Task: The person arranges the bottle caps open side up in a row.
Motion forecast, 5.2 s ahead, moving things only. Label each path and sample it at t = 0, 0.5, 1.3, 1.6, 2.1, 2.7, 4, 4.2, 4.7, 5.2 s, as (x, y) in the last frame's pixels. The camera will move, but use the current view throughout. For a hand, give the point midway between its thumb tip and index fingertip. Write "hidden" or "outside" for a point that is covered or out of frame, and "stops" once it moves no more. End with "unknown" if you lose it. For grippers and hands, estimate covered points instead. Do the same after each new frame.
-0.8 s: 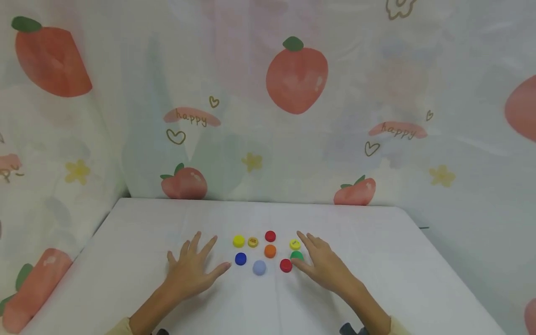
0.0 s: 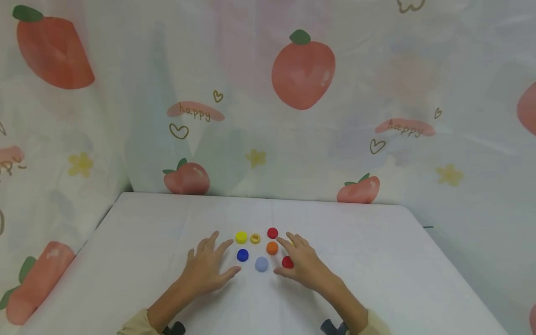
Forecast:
light blue bottle cap: (261, 264) (261, 264) (261, 264) (261, 264) (262, 264) (263, 265) (268, 272) (266, 273) (260, 266) (256, 249)
left hand: (246, 252) (261, 253) (269, 260) (267, 262) (270, 267) (270, 269) (274, 277) (270, 273) (270, 268) (267, 250)
right hand: (285, 254) (283, 259) (275, 263) (274, 262) (272, 265) (275, 268) (276, 277) (275, 276) (269, 268) (267, 251)

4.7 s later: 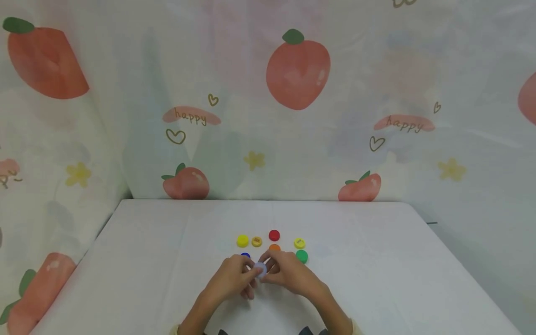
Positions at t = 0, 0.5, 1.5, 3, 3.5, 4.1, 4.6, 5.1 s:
light blue bottle cap: (260, 270) (256, 253) (248, 264) (212, 296) (210, 299) stops
left hand: (271, 272) (267, 253) (254, 262) (222, 296) (220, 298) (218, 299) (215, 297) (223, 277)
right hand: (270, 272) (267, 254) (256, 265) (227, 294) (225, 297) (223, 298) (227, 297) (247, 290)

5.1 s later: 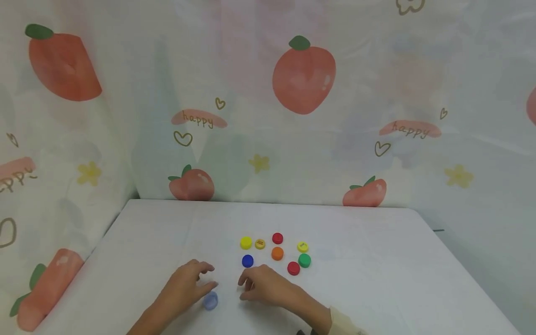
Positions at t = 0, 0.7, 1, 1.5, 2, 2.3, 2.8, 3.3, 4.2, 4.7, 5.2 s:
red bottle cap: (293, 268) (293, 268) (293, 268) (293, 268) (293, 268) (294, 268) (294, 269) (291, 271) (291, 276) (286, 258) (279, 246)
left hand: (226, 278) (258, 258) (265, 254) (283, 259) (300, 272) (302, 274) (304, 275) (300, 275) (300, 282) (295, 259) (290, 247)
right hand: (249, 291) (280, 264) (283, 261) (297, 260) (307, 269) (306, 271) (304, 272) (302, 272) (301, 279) (296, 262) (291, 249)

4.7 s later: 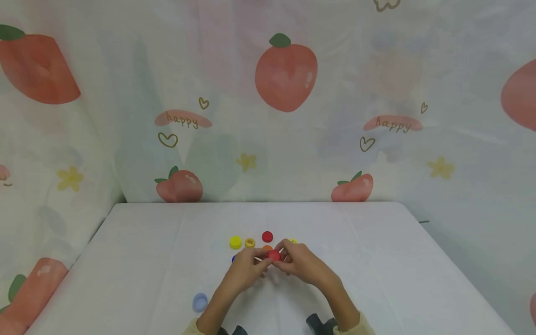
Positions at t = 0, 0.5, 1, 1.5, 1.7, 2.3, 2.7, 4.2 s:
red bottle cap: (274, 256) (266, 244) (264, 250) (248, 276) (243, 280) (226, 287) (220, 300) (215, 303)
left hand: (283, 256) (277, 245) (274, 248) (257, 269) (252, 276) (236, 280) (233, 291) (227, 297)
right hand: (284, 259) (278, 246) (274, 254) (256, 277) (252, 284) (238, 288) (232, 299) (236, 299)

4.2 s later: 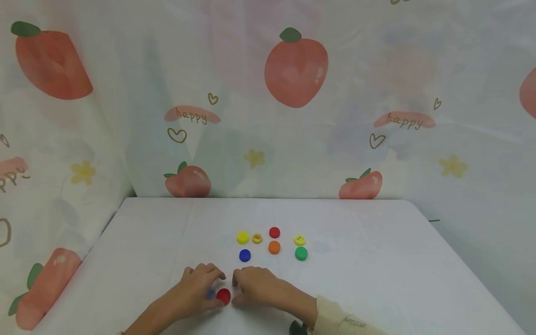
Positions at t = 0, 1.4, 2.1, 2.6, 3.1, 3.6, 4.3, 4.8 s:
plain yellow bottle cap: (243, 238) (243, 238) (243, 238) (243, 237) (245, 234) (256, 230) (263, 240) (263, 243)
left hand: (235, 291) (248, 236) (248, 236) (249, 237) (253, 235) (264, 232) (272, 242) (268, 241)
right hand: (244, 294) (262, 238) (256, 236) (254, 239) (256, 236) (267, 234) (275, 241) (274, 246)

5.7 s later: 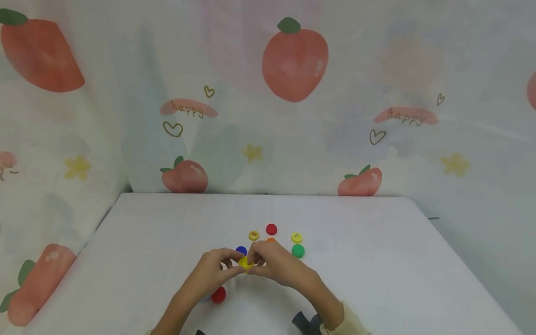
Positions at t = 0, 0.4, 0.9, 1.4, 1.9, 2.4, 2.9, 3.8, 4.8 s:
plain yellow bottle cap: (245, 264) (242, 279) (238, 292) stops
left hand: (256, 263) (252, 279) (248, 291) (248, 293) (247, 294) (245, 294) (244, 255) (273, 224) (279, 227)
right hand: (259, 268) (254, 282) (252, 293) (252, 295) (252, 296) (255, 295) (277, 253) (286, 228) (283, 229)

